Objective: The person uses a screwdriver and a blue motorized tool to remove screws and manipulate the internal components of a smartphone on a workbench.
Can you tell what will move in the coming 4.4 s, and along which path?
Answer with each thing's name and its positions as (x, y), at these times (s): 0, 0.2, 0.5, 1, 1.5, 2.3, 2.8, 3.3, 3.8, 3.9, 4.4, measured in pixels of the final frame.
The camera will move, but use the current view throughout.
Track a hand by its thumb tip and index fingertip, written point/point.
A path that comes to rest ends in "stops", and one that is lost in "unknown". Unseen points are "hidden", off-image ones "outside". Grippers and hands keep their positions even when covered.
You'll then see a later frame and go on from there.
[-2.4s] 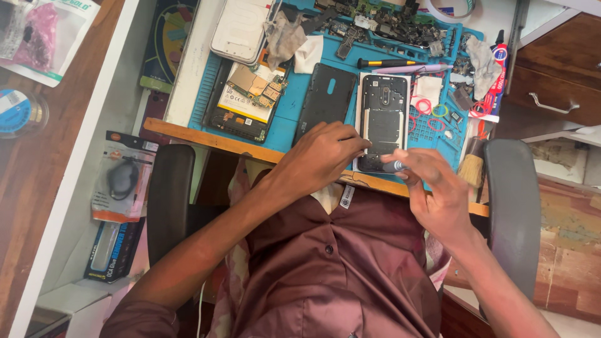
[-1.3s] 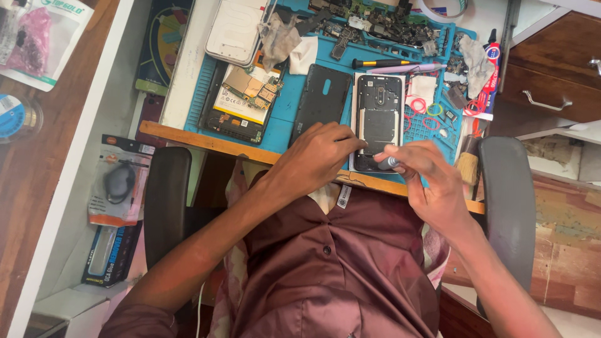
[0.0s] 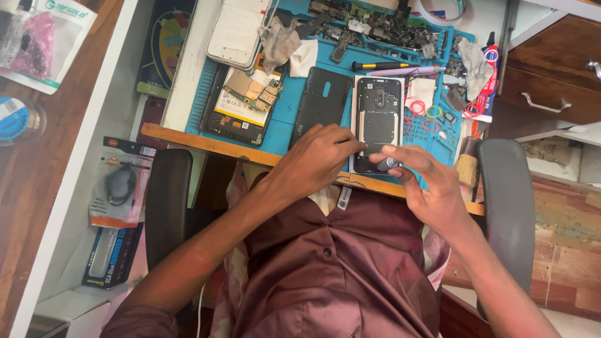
silver-blue precision screwdriver: (388, 163) (389, 161) (391, 157) (393, 153) (401, 145) (403, 144) (405, 146) (399, 151) (385, 159) (385, 158) (368, 165)
left hand: (346, 155)/(361, 148) (346, 155)/(361, 148) (346, 155)/(361, 149) (346, 155)/(361, 149) (349, 159)/(363, 152) (363, 170)/(359, 165) (362, 171)/(359, 164) (362, 171)/(359, 165) (339, 147)/(353, 139) (345, 153)/(357, 146) (339, 157)/(357, 147)
right hand: (398, 170)/(388, 145) (383, 170)/(392, 142) (384, 169)/(406, 124) (391, 162)/(417, 116) (399, 153)/(433, 110) (399, 151)/(434, 109) (397, 154)/(441, 112) (392, 159)/(433, 117) (388, 165)/(408, 131) (388, 166)/(407, 130) (387, 172)/(372, 150)

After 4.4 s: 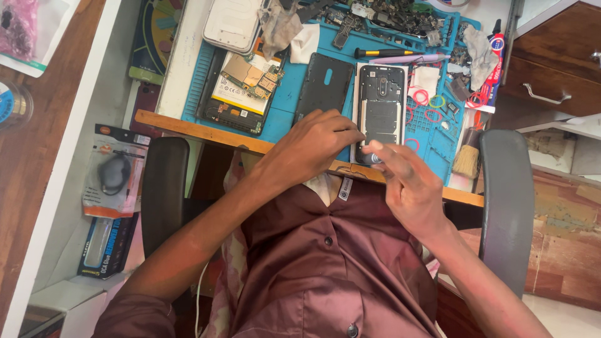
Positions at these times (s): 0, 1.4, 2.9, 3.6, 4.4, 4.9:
silver-blue precision screwdriver: (375, 157) (370, 164) (437, 145) (425, 140) stops
black phone back cover: (323, 90) (323, 82) (348, 83) (333, 94) (283, 82) (282, 78)
blue motorized rotary tool: hidden outside outside outside (411, 172) (378, 195)
left hand: (341, 147)/(360, 137) (335, 100)/(322, 57) (350, 112)/(303, 22) (339, 89)/(357, 56) (288, 53)/(315, 46) (279, 53)/(321, 56)
right hand: (390, 163)/(376, 141) (387, 174)/(371, 154) (419, 144)/(436, 109) outside (437, 140)/(389, 143) (374, 178)/(361, 169)

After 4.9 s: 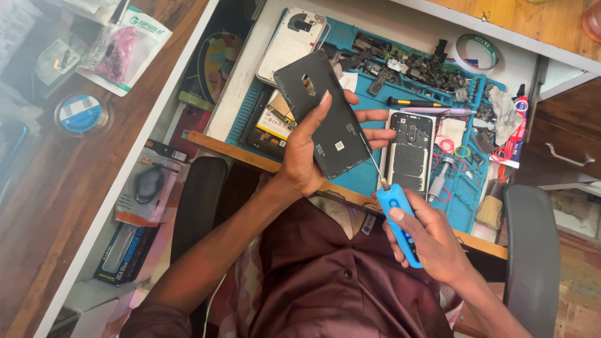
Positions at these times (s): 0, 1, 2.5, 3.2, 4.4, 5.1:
black phone back cover: (322, 115) (310, 114) (312, 105) (311, 102) (320, 106) (321, 107)
blue motorized rotary tool: (401, 223) (391, 234) (407, 229) (410, 223) (401, 221) (401, 230)
left hand: (322, 94)/(357, 100) (303, 93)/(328, 92) (326, 97)/(327, 67) (337, 97)/(335, 67) (351, 106)/(360, 79) (342, 102)/(359, 73)
right hand: (393, 210)/(380, 201) (380, 221)/(371, 215) (403, 212)/(375, 195) (404, 245)/(377, 176) (392, 244)/(376, 174) (388, 217)/(370, 191)

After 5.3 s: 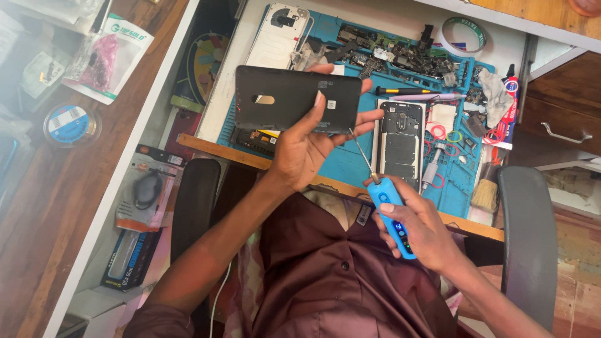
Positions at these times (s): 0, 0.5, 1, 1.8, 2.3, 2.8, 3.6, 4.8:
black phone back cover: (298, 100) (297, 101) (296, 100) (300, 138) (300, 145) (304, 139) (310, 129) (293, 118)
blue motorized rotary tool: (393, 217) (394, 215) (394, 212) (376, 217) (382, 211) (386, 209) (392, 207) (358, 247)
left hand: (315, 94)/(332, 65) (317, 96)/(333, 67) (313, 96)/(327, 66) (359, 138)/(332, 98) (368, 145)/(359, 108) (368, 143)/(350, 105) (362, 136)/(350, 103) (252, 109)/(332, 128)
right hand: (384, 205)/(367, 185) (382, 208)/(366, 184) (383, 202)/(368, 178) (368, 205)/(359, 182) (372, 199)/(365, 175) (377, 199)/(370, 172) (381, 195)/(373, 172) (345, 241)/(333, 217)

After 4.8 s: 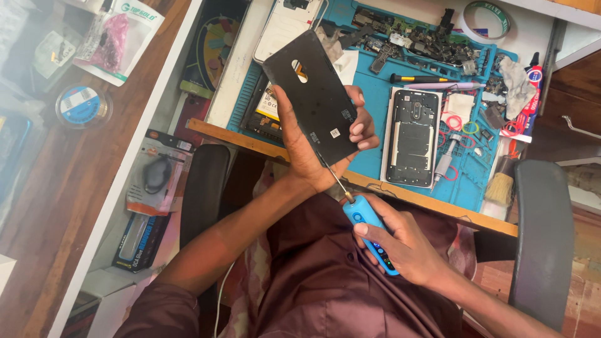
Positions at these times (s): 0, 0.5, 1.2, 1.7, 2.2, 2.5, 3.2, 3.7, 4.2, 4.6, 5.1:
black phone back cover: (313, 98) (325, 107) (321, 107) (313, 103) (297, 91) (300, 90) (314, 93) (328, 97) (344, 104) (348, 107) (360, 116)
blue motorized rotary tool: (371, 234) (367, 233) (369, 231) (368, 233) (376, 227) (379, 224) (397, 210) (403, 204) (405, 197) (408, 195) (424, 187)
left hand: (270, 86)/(353, 109) (275, 100)/(373, 116) (272, 102)/(371, 112) (264, 96)/(358, 107) (249, 84)/(335, 103) (247, 82)/(329, 104) (283, 76)/(370, 77) (303, 71)/(384, 112) (353, 96)/(397, 115) (368, 118)/(400, 114) (369, 149)/(407, 110)
right hand: (358, 226)/(346, 203) (355, 226)/(343, 201) (356, 223)/(346, 196) (355, 228)/(345, 203) (361, 224)/(353, 197) (367, 218)/(356, 194) (383, 200)/(375, 175) (386, 197)/(385, 168) (390, 188)/(390, 168) (391, 189)/(395, 166) (405, 183)/(416, 153)

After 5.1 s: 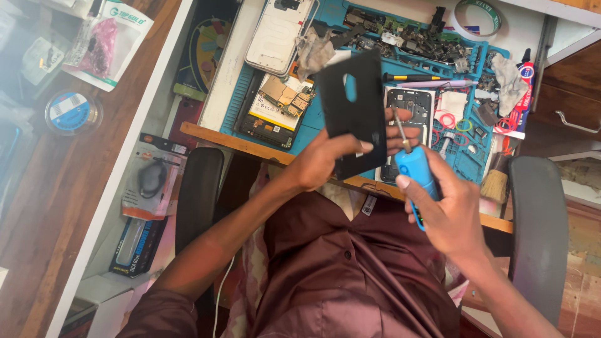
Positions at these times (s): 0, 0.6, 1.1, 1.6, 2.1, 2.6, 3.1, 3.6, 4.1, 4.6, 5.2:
black phone back cover: (353, 115) (353, 117) (355, 116) (335, 131) (424, 162) (384, 150) (316, 96) (311, 97) (307, 98) (310, 96) (315, 101)
blue motorized rotary tool: (419, 185) (418, 181) (414, 185) (384, 231) (480, 180) (466, 168) (380, 208) (385, 200) (390, 197) (396, 194) (403, 191)
left hand: (363, 148)/(399, 108) (365, 146)/(403, 102) (367, 128)/(390, 96) (316, 158)/(354, 108) (399, 230)/(433, 146) (368, 113)/(420, 129) (286, 72)/(342, 93) (280, 71)/(339, 94) (276, 75)/(335, 90) (283, 74)/(340, 91) (294, 76)/(347, 95)
right hand: (400, 181)/(410, 151) (399, 185)/(413, 151) (396, 191)/(408, 160) (372, 237)/(363, 209) (452, 168)/(479, 148) (433, 162)/(455, 136) (369, 214)/(374, 182) (372, 206)/(381, 179) (376, 203)/(384, 177) (381, 200)/(387, 176) (387, 198)/(395, 168)

